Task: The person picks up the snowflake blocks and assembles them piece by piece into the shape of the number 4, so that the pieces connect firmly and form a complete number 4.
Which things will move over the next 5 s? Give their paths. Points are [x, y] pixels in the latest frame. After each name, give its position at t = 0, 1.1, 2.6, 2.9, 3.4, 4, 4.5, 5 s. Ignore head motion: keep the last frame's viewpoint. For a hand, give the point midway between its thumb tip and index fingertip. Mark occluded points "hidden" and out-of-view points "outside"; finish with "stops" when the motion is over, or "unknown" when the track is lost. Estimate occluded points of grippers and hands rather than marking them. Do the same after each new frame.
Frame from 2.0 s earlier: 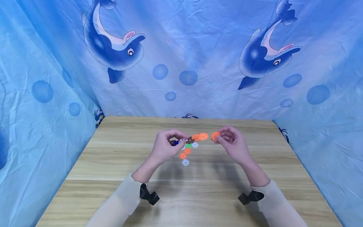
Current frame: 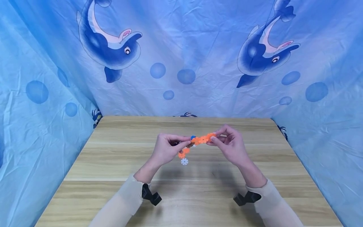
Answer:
multicolored snowflake block assembly: [191, 143] [202, 130] [197, 121] [196, 121] [197, 121] [200, 122] [203, 124] [204, 127]
orange snowflake block: [212, 137] [220, 115] [212, 102] [211, 101] [213, 101] [217, 103] [221, 105] [224, 111]
white snowflake block: [184, 161] [184, 161] [194, 163] [196, 161] [201, 135] [195, 136] stops
left hand: [187, 142] [185, 143] [181, 136] [180, 136] [182, 136] [184, 137] [186, 138] [186, 140]
right hand: [210, 139] [219, 119] [188, 167] [191, 163] [200, 138] [194, 139] [195, 140] [192, 143]

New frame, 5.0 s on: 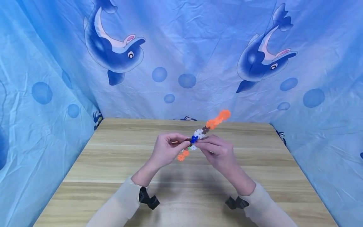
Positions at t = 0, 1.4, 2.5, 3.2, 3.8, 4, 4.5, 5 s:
multicolored snowflake block assembly: [205, 131] [199, 125] [199, 126] [203, 129] [197, 131] [193, 133] [187, 133] [182, 132]
orange snowflake block: [225, 115] [219, 110] [220, 110] [225, 115] [218, 114] [212, 116] [204, 118] [199, 115]
white snowflake block: [199, 141] [192, 138] [192, 138] [195, 142] [192, 143] hidden hidden hidden
orange snowflake block: [185, 154] [189, 158] [202, 136] [202, 140] [197, 140] [195, 142] [190, 142] [185, 141]
left hand: [187, 143] [181, 138] [181, 138] [184, 142] [190, 139] [190, 141] [184, 141] [178, 141]
right hand: [193, 146] [188, 165] [202, 136] [201, 143] [197, 143] [194, 145] [195, 140] [191, 152]

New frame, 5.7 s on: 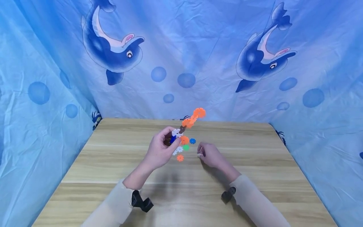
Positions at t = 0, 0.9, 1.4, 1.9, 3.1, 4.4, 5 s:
multicolored snowflake block assembly: [182, 130] [186, 130] [188, 132] [190, 136] [185, 132] stops
orange snowflake block: [200, 113] [205, 114] [208, 117] [211, 122] [205, 120] stops
orange snowflake block: [184, 140] [188, 140] [189, 140] [191, 143] [185, 139] stops
white snowflake block: [200, 154] [195, 137] [195, 140] [196, 144] [193, 141] stops
orange snowflake block: [180, 158] [180, 158] [180, 158] [180, 158] [180, 158] [196, 160] [201, 147]
left hand: [178, 139] [182, 138] [184, 139] [185, 144] [182, 140] stops
right hand: [195, 156] [196, 140] [195, 143] [197, 148] [183, 152] [190, 164] [195, 150]

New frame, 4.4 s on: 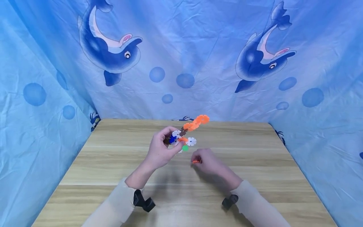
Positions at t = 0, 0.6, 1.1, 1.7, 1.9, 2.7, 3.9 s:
orange snowflake block: [196, 162] [201, 149] [203, 143] [202, 140] [203, 141] [202, 145] [201, 144]
right hand: [190, 165] [195, 152] [197, 144] [199, 140] [198, 141] [199, 145] [199, 146]

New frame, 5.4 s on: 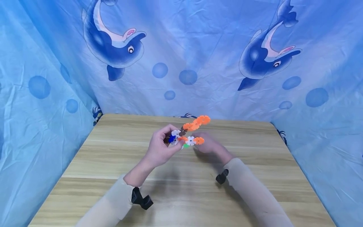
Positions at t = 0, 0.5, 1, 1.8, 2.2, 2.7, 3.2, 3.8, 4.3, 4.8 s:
light blue snowflake block: hidden [203, 148] [207, 150] [209, 134] [207, 136] [207, 138] [207, 137] [206, 138] [209, 139] [209, 140]
right hand: [189, 143] [198, 149] [203, 152] [208, 136] [206, 139] [205, 142] [206, 142] [205, 142] [207, 143] [208, 143]

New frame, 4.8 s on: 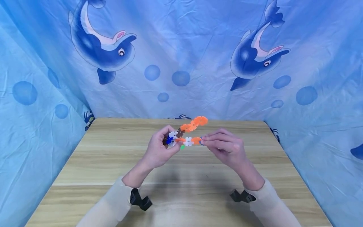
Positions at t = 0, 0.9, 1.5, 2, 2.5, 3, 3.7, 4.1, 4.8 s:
multicolored snowflake block assembly: [180, 133] [172, 128] [177, 130] [177, 131] [175, 130] [175, 127] [176, 128] stops
orange snowflake block: [201, 120] [193, 114] [199, 117] [200, 117] [197, 116] [196, 114] [197, 114] [197, 116] [198, 119]
orange snowflake block: [181, 140] [174, 135] stops
white snowflake block: [188, 142] [181, 136] stops
orange snowflake block: [196, 141] [190, 135] [193, 138] [193, 138] [191, 137] [191, 134] [191, 135] [192, 136] [191, 138]
light blue snowflake block: [202, 141] [198, 135] [202, 138] [202, 138] [200, 137] [199, 134] [199, 135] [200, 136] [199, 138]
white snowflake block: hidden [176, 149] [181, 157] [187, 157] [196, 147] [210, 132] [209, 133] [208, 135] [205, 137]
white snowflake block: [170, 152] [170, 152] [175, 155] stops
left hand: [176, 142] [170, 136] [173, 138] [173, 138] [171, 138] [171, 135] [171, 136] stops
right hand: [200, 145] [171, 154] [174, 160] [181, 160] [198, 145] [207, 133] [206, 135] [205, 136] [203, 140]

